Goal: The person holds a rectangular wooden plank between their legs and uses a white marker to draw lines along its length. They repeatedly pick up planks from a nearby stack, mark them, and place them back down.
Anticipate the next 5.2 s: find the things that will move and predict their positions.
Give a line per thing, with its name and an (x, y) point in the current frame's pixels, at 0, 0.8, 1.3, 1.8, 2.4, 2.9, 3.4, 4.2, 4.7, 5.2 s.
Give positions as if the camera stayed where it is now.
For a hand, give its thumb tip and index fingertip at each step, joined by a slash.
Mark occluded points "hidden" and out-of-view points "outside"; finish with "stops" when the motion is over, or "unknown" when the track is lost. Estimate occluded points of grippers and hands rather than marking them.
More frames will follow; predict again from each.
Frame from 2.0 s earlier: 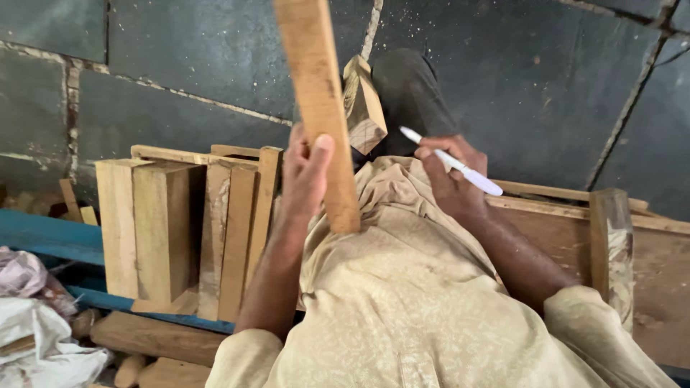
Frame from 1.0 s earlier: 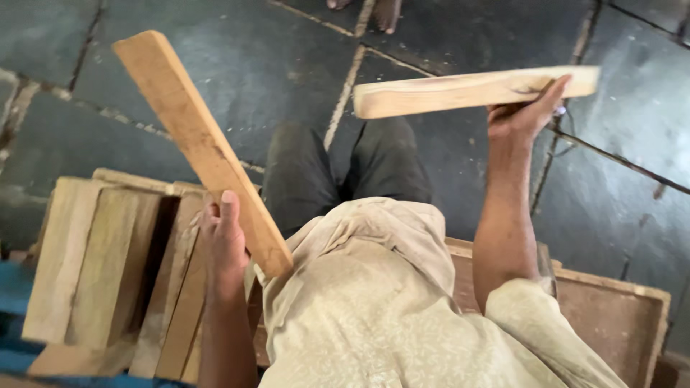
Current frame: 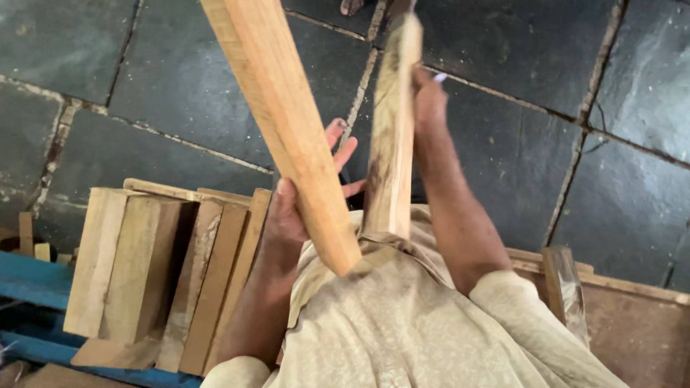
flat orange-brown wooden plank: (286, 108) (309, 115) (310, 126) (334, 126) (347, 121) (353, 124) (355, 126) (353, 138) stops
white marker: (439, 79) (395, 163) (381, 151) (377, 158) (406, 164) (414, 179) (413, 178) (411, 176) (412, 174) (391, 210)
pale wooden block with dark streaks: (392, 135) (373, 181) (358, 153) (361, 156) (360, 163) (365, 165) stops
left hand: (282, 183)/(323, 123) (296, 141)/(338, 126) (302, 147)/(325, 148) (332, 154)/(341, 147) (340, 154)/(341, 148) (347, 155)/(347, 152) (350, 155)/(349, 151) stops
right hand: (418, 69)/(401, 73) (369, 202)/(369, 145) (347, 171)/(366, 130) (350, 175)/(366, 136) (392, 164)/(390, 141) (397, 172)/(390, 157) (392, 169)/(387, 155) (387, 166)/(384, 156) (387, 164)/(384, 154) (371, 195)/(368, 182)

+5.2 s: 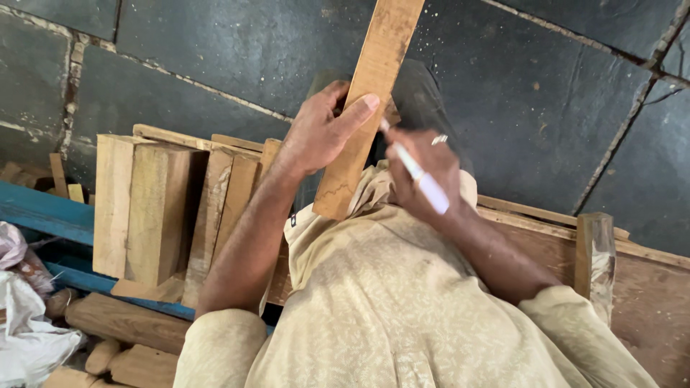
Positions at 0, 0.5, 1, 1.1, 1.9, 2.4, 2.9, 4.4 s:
flat orange-brown wooden plank: (374, 78) (379, 65) (365, 60) (341, 59) (352, 68) (363, 77) (364, 79) (375, 57)
white marker: (414, 167) (471, 71) (396, 111) (397, 89) (396, 113) (400, 111) (400, 112) (406, 121)
pale wooden block with dark streaks: (390, 113) (388, 114) (380, 110) (374, 97) (378, 109) (386, 109) (387, 110) (393, 110)
left hand: (373, 101)/(367, 95) (372, 102)/(368, 98) (355, 98)/(353, 92) (334, 92)/(338, 86) (348, 108)/(354, 94) (357, 103)/(362, 93) (360, 102)/(362, 91) (368, 122)/(367, 102)
right hand: (391, 149)/(389, 133) (427, 71)/(417, 76) (379, 123)/(366, 76) (377, 119)/(379, 70) (366, 131)/(389, 93) (368, 130)/(393, 90) (369, 126)/(393, 90) (386, 137)/(399, 106)

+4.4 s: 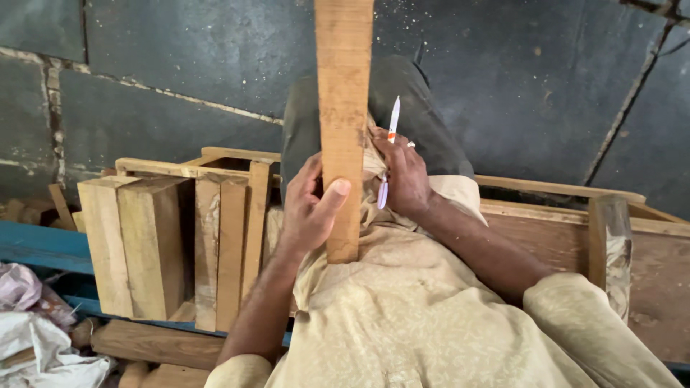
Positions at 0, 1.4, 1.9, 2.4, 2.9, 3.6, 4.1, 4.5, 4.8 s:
flat orange-brown wooden plank: (344, 108) (345, 115) (346, 118) (347, 122) (346, 131) (360, 119) (362, 104) (350, 87) (283, 84)
white marker: (389, 153) (396, 159) (414, 207) (407, 209) (408, 210) (436, 179) (429, 129) (394, 104) (478, 106)
pale wooden block with dark streaks: (373, 151) (372, 156) (369, 156) (370, 154) (370, 161) (332, 129) (334, 159) (358, 105) (421, 92)
left hand: (345, 181)/(343, 151) (345, 180)/(338, 148) (343, 180)/(340, 150) (345, 182)/(341, 153) (346, 185)/(341, 156) (351, 185)/(349, 168) (357, 161)/(348, 132) (347, 138)/(349, 117) (323, 164)/(324, 141)
right hand: (372, 170)/(380, 141) (380, 170)/(386, 143) (393, 196)/(390, 176) (387, 196)/(384, 177) (385, 196)/(384, 178) (395, 175)/(393, 164) (404, 141)/(419, 121) (362, 125)/(378, 84) (452, 82)/(485, 52)

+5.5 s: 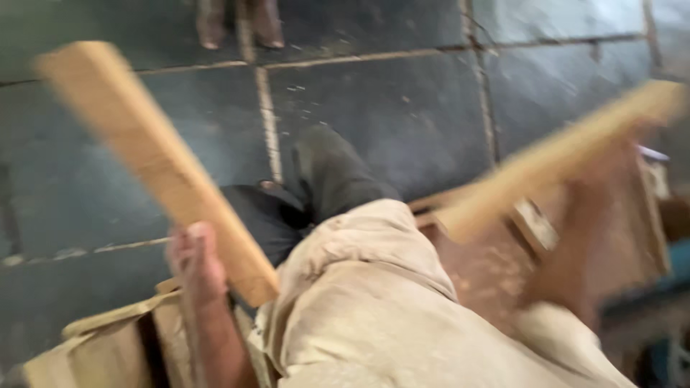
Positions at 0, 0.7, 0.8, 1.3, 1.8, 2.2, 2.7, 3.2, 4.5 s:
flat orange-brown wooden plank: (162, 172) outside outside outside outside outside outside (197, 185) (209, 181)
white marker: (651, 154) (446, 167) (338, 159) (186, 257) (165, 258) (55, 291) (194, 222) (280, 179) (293, 188)
pale wooden block with dark streaks: (561, 160) (461, 241) stops
slim yellowish wooden block: (250, 345) (250, 345) (250, 345) (225, 339) (207, 330) (146, 311) (212, 110) (276, 181) (266, 190)
left hand: (211, 224)/(202, 215) outside outside outside outside outside outside (203, 217)/(218, 207) (217, 203)/(230, 200)
right hand: (532, 147)/(517, 134) (427, 153)/(433, 135) (320, 168)/(309, 151) (202, 261)/(186, 260) (186, 271)/(164, 266) (80, 343)/(32, 304) (159, 198)/(148, 126) (244, 206)/(256, 176) (267, 189)/(261, 172)

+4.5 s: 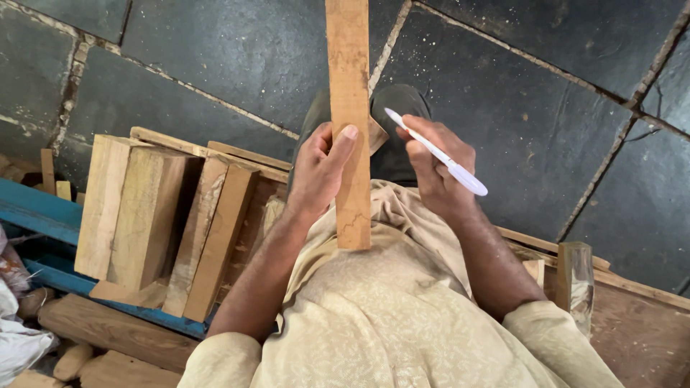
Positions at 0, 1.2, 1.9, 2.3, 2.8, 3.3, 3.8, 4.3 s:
flat orange-brown wooden plank: (350, 106) (354, 108) (355, 111) (357, 114) (355, 112) (356, 108) (331, 108) (331, 105)
white marker: (436, 151) (427, 154) (424, 153) (427, 153) (418, 197) (431, 107) (397, 122) (403, 133)
left hand: (350, 131)/(357, 133) (352, 132)/(362, 133) (352, 132)/(364, 130) (356, 133)/(364, 132) (356, 134)/(363, 134) (357, 134)/(365, 135) (327, 131)/(342, 131) (328, 128)/(345, 126)
right hand: (412, 140)/(411, 120) (395, 142)/(398, 130) (394, 142)/(396, 130) (394, 143)/(397, 130) (390, 183)/(390, 175) (399, 108)/(394, 101) (386, 148)/(369, 106) (365, 147)/(391, 118)

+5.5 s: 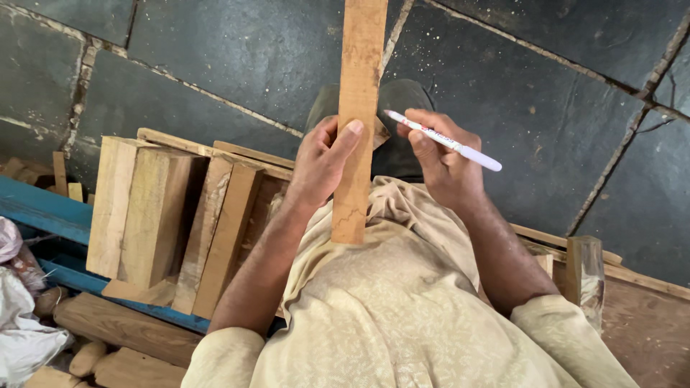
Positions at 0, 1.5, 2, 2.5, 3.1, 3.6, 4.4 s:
flat orange-brown wooden plank: (359, 101) (361, 103) (293, 105) (270, 98) (290, 90) (334, 108) (351, 91)
white marker: (443, 140) (435, 109) (407, 104) (448, 78) (418, 103) (390, 130) (391, 131)
slim yellowish wooden block: (381, 133) (382, 135) (377, 130) (395, 43) (406, 83) (376, 128) (374, 126)
left hand: (356, 125)/(364, 126) (360, 126)/(366, 124) (289, 120)/(304, 120) (272, 129)/(290, 127) (286, 123)/(305, 116) (324, 126)/(346, 123) (349, 115)/(360, 117)
right hand: (414, 133)/(409, 117) (399, 119)/(395, 121) (382, 99)/(395, 99) (410, 96)/(436, 56) (370, 102)/(384, 70) (359, 137)/(371, 111) (369, 143)/(375, 107)

